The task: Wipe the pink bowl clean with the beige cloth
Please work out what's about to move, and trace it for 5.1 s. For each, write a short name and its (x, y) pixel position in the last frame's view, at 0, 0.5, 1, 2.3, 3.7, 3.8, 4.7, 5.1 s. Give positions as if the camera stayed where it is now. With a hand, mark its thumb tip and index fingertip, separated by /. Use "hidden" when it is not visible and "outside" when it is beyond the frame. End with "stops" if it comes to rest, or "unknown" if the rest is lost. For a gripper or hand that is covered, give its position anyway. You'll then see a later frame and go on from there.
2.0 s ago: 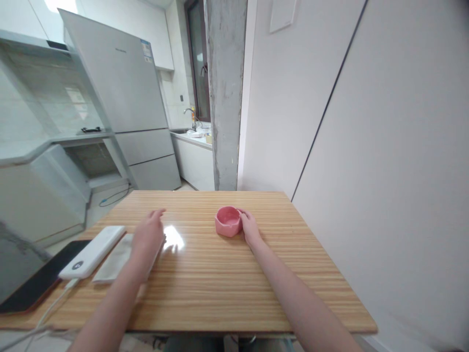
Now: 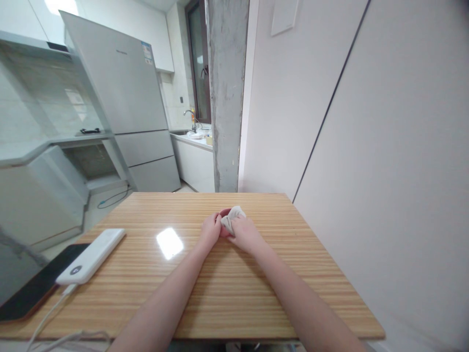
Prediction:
pink bowl: (225, 221) (220, 211) (223, 211) hidden (221, 212) stops
left hand: (221, 216)/(225, 218) (221, 211)/(217, 209) (223, 211)/(215, 205) unknown
right hand: (227, 237)/(228, 228) (224, 225)/(223, 227) stops

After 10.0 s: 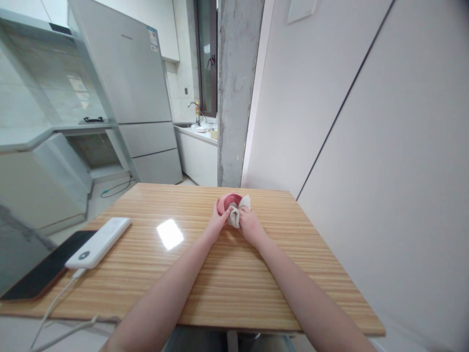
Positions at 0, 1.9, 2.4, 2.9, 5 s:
pink bowl: (230, 205) (232, 214) (232, 216) (234, 218) (227, 209)
left hand: (230, 204)/(217, 198) (223, 199)/(233, 201) (226, 200)/(236, 203) (229, 203)/(232, 203) (221, 198)/(229, 196)
right hand: (233, 221)/(229, 217) (239, 216)/(233, 208) (241, 215)/(235, 206) (242, 215)/(236, 206) (237, 218)/(232, 206)

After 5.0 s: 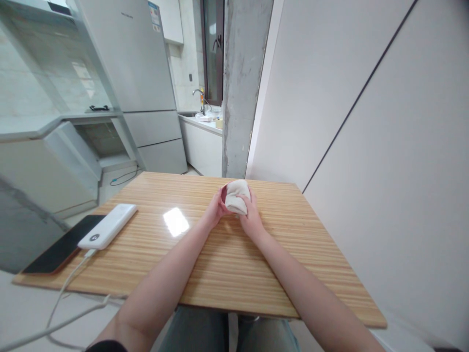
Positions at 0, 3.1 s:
beige cloth: (237, 197) (254, 198)
right hand: (240, 209)/(235, 197) (253, 196)/(247, 193)

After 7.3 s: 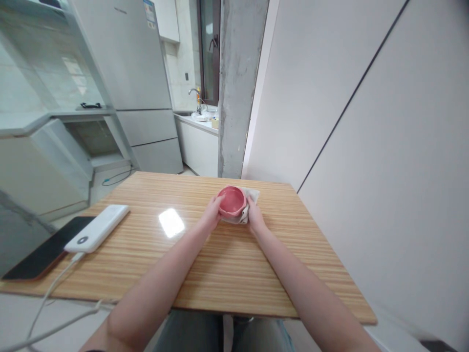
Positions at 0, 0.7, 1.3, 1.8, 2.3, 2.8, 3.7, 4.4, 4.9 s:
pink bowl: (232, 202) (233, 205) (229, 202) (230, 205) (228, 197) (240, 200) (283, 203) stops
beige cloth: (247, 205) (249, 200) (245, 204) (247, 202) (231, 225) (232, 223) (233, 218) (232, 213) (230, 208)
left hand: (226, 196)/(228, 192) (228, 197)/(231, 196) (220, 192)/(222, 192) (226, 194)/(231, 193) (217, 188)/(223, 186) unknown
right hand: (246, 194)/(240, 196) (246, 196)/(241, 198) (243, 196)/(238, 196) (244, 196)/(238, 198) (233, 203)/(233, 200) (247, 196)/(247, 188) (293, 199)/(290, 196) (240, 214)/(244, 213) (256, 205)/(259, 193)

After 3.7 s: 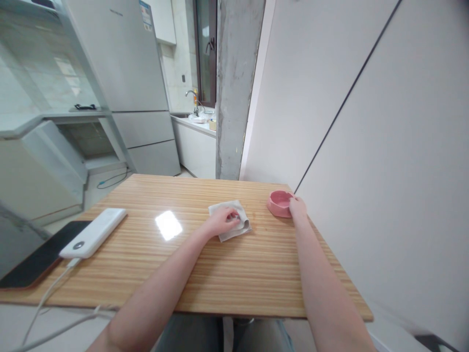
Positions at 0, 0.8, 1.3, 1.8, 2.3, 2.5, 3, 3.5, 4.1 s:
beige cloth: (232, 220) (231, 215) (229, 210) (230, 209) (231, 210) (231, 209) (224, 206) (226, 220) hidden
left hand: (241, 223)/(240, 220) (226, 204)/(225, 204) (201, 198)/(200, 196) (201, 204)/(203, 201) (203, 205)/(203, 201) (204, 206)/(197, 199) (229, 211)/(235, 199) (229, 202)/(230, 208) (234, 214)/(234, 218)
right hand: (291, 200)/(287, 197) (238, 216)/(243, 214) (254, 206)/(257, 195) (256, 212)/(257, 209) (260, 213)/(254, 210) (261, 213)/(258, 207) (234, 220)/(234, 214) (227, 215)/(227, 215) unknown

